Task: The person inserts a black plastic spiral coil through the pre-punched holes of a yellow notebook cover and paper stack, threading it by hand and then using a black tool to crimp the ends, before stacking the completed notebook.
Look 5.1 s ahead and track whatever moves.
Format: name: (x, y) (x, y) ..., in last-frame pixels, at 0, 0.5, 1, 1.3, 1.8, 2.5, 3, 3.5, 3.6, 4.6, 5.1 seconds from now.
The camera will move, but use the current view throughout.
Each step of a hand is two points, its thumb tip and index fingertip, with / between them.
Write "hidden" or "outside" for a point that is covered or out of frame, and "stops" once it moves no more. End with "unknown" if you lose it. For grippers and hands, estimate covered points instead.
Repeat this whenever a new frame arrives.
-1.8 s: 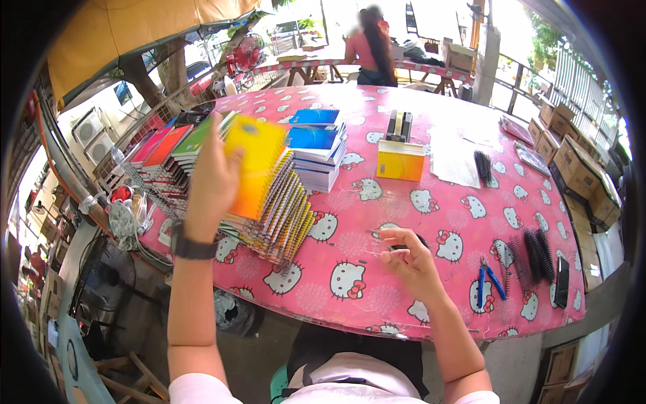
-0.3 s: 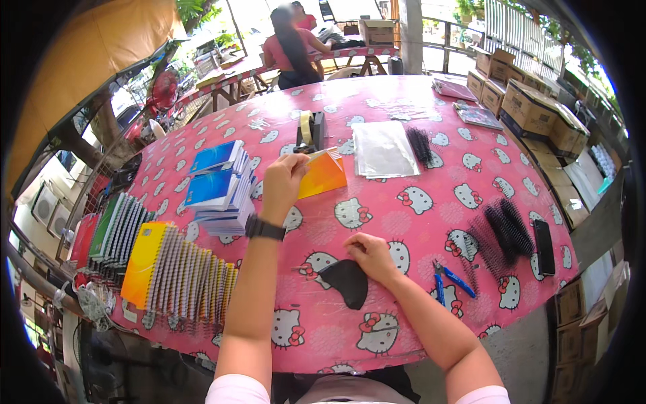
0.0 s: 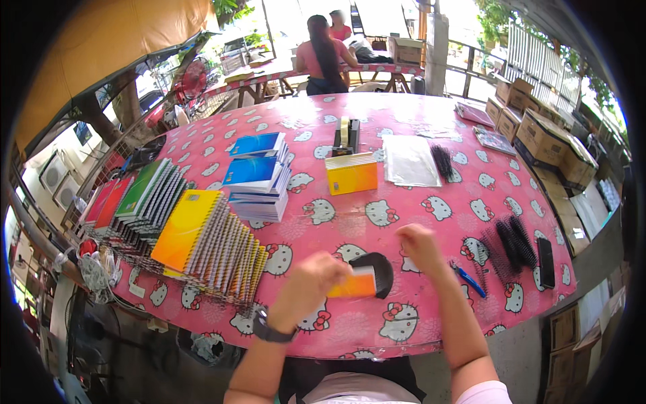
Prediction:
yellow-orange notebook: (350, 284) (355, 314) (354, 308) (356, 307) (357, 305) (359, 314) (353, 313) (314, 311) (315, 310) (341, 320) (342, 320)
black curved tool: (376, 271) (376, 271) (376, 271) (376, 271) (376, 271) (376, 271) (376, 271) (376, 271) (376, 271) (385, 283) (381, 303)
black spiral coil: hidden hidden (473, 244) (422, 268) (451, 306) (401, 304) (398, 303) (391, 307) (392, 306) (387, 328) (378, 324)
left hand: (340, 275)/(346, 268) (354, 310)/(367, 301) (349, 304)/(362, 295) (356, 302)/(361, 293) (353, 299)/(356, 291) (358, 308)/(359, 303) (357, 307)/(360, 299) (376, 311)/(376, 288) (379, 313)/(379, 289) (380, 323)/(371, 313) (356, 321)/(347, 313)
right hand: (401, 238)/(399, 233) (482, 253)/(487, 249) (478, 241)/(471, 224) (421, 264)/(409, 245) (440, 311)/(452, 305) (387, 306)/(387, 299) (388, 303)/(382, 298) (385, 308)/(382, 289) (385, 303)/(380, 287) (385, 295)/(386, 277) (384, 308)/(383, 301)

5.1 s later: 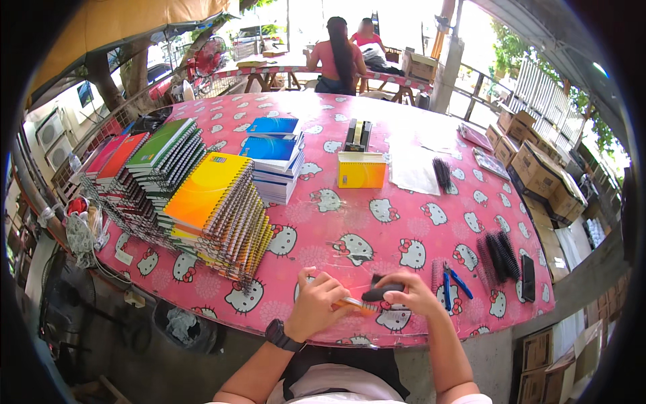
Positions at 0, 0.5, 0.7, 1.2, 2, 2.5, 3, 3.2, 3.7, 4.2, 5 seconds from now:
yellow-orange notebook: (343, 305) (349, 295) (341, 288) (345, 288) (349, 288) (352, 284) (345, 296) (337, 291) (203, 185) stops
black curved tool: (382, 291) (378, 278) (367, 277) (364, 271) (345, 265) (390, 251) (390, 251) (390, 251) (390, 251) (389, 241) (397, 235)
black spiral coil: (376, 312) (371, 295) (353, 289) (349, 282) (352, 280) (348, 263) (339, 270) (332, 268) (224, 190) (223, 196) (227, 196)
left hand: (353, 309)/(346, 300) (353, 297)/(349, 282) (349, 283)/(334, 246) (340, 285)/(322, 268) (341, 284)/(324, 268) (340, 268)/(336, 263) (339, 273)/(331, 270) (332, 269)/(323, 264) (168, 195)/(157, 189) (214, 226)/(194, 210) (351, 157)/(351, 155)
right hand: (382, 297)/(379, 292) (381, 283)/(377, 275) (375, 284)/(366, 279) (375, 269)/(362, 272) (355, 268)/(351, 258) (348, 274)/(351, 255) (341, 273)/(350, 265) (335, 271)/(336, 263) (354, 264)/(360, 232) (352, 271)/(351, 246) (357, 257)/(359, 245)

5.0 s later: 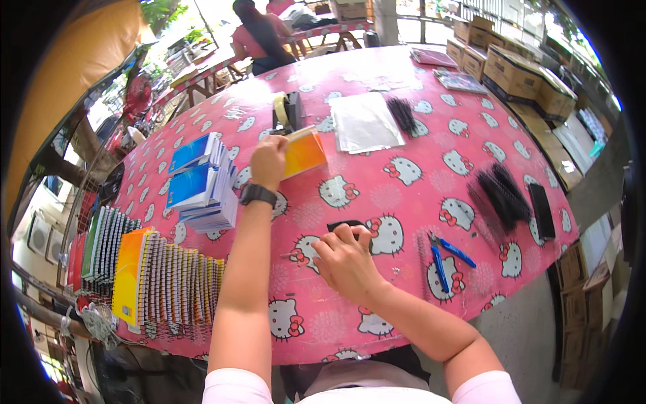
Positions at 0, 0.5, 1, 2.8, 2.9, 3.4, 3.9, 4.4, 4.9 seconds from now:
yellow-orange notebook: (301, 156) (324, 291) (334, 288) (300, 292) (301, 293) (336, 308) (336, 309) (316, 307) (330, 307)
black curved tool: (349, 230) (354, 240) (354, 240) (350, 242) (350, 242) (369, 278) (351, 307) (366, 259) (349, 275)
black spiral coil: (424, 258) (427, 256) (401, 264) (378, 311) (378, 310) (375, 324) (375, 330) (375, 326) (354, 316)
left hand: (284, 143)/(284, 140) (308, 289)/(312, 284) (320, 292)/(330, 278) (365, 300)/(355, 288) (365, 300)/(355, 288) (336, 311)/(329, 305) (332, 310)/(327, 305) (348, 310)/(344, 301) (335, 305)/(329, 299)
right hand: (320, 260)/(317, 246) (415, 232)/(429, 228) (392, 253)/(394, 242) (358, 269)/(336, 219) (360, 269)/(335, 220) (376, 294)/(361, 276) (366, 300)/(354, 289) (369, 279)/(373, 236) (357, 314)/(347, 292)

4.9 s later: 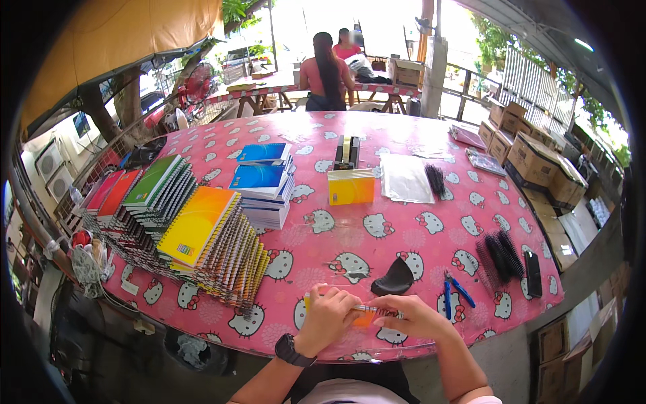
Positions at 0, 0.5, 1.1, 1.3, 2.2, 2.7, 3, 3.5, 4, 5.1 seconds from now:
yellow-orange notebook: (353, 315) (355, 316) (355, 316) (354, 321) (345, 323) (352, 321) (350, 315) (351, 324) (341, 324) (351, 319)
black curved tool: (394, 279) (394, 279) (394, 279) (396, 279) (382, 312) (396, 273) (397, 273) (396, 275) (385, 286) (380, 303)
black spiral coil: (389, 313) (386, 315) (387, 313) (399, 324) (385, 328) (393, 319) (386, 309) (389, 320) (377, 323) (384, 321)
left hand: (361, 312)/(359, 305) (361, 318)/(359, 307) (365, 316)/(363, 303) (371, 316)/(366, 307) (352, 322)/(345, 313) (356, 318)/(355, 309) (355, 313)/(351, 305) (356, 320)/(351, 309) (348, 323)/(345, 314) (348, 316)/(351, 305)
right hand: (381, 321)/(376, 301) (381, 316)/(369, 303) (382, 297)/(384, 269) (397, 290)/(401, 258) (398, 310)/(376, 308) (390, 294)/(395, 265) (393, 310)/(392, 292) (391, 291)/(400, 258) (385, 303)/(380, 284) (392, 312)/(373, 300)

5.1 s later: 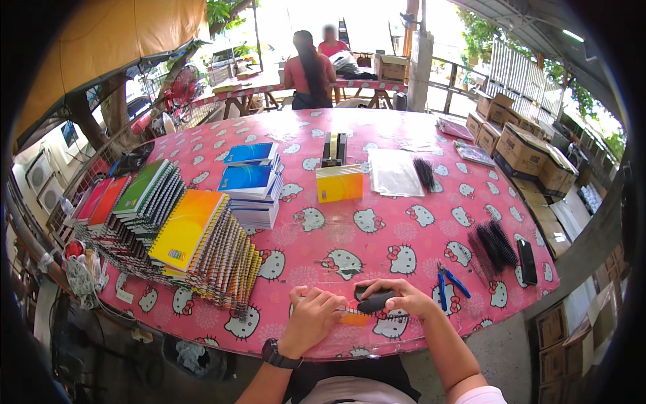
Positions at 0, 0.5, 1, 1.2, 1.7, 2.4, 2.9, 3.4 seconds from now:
black curved tool: (373, 299) (383, 277) (387, 272) (387, 272) (387, 272) (381, 280) (361, 295) (385, 273)
black spiral coil: (378, 316) (382, 314) (393, 310) (395, 308) (391, 309) stops
right hand: (386, 307)/(366, 296) (378, 295)/(385, 264) (357, 311)/(359, 302) (350, 316)/(355, 307) (353, 314)/(345, 296) (377, 300)/(377, 267) (375, 300)/(360, 293) (380, 292)/(387, 256)

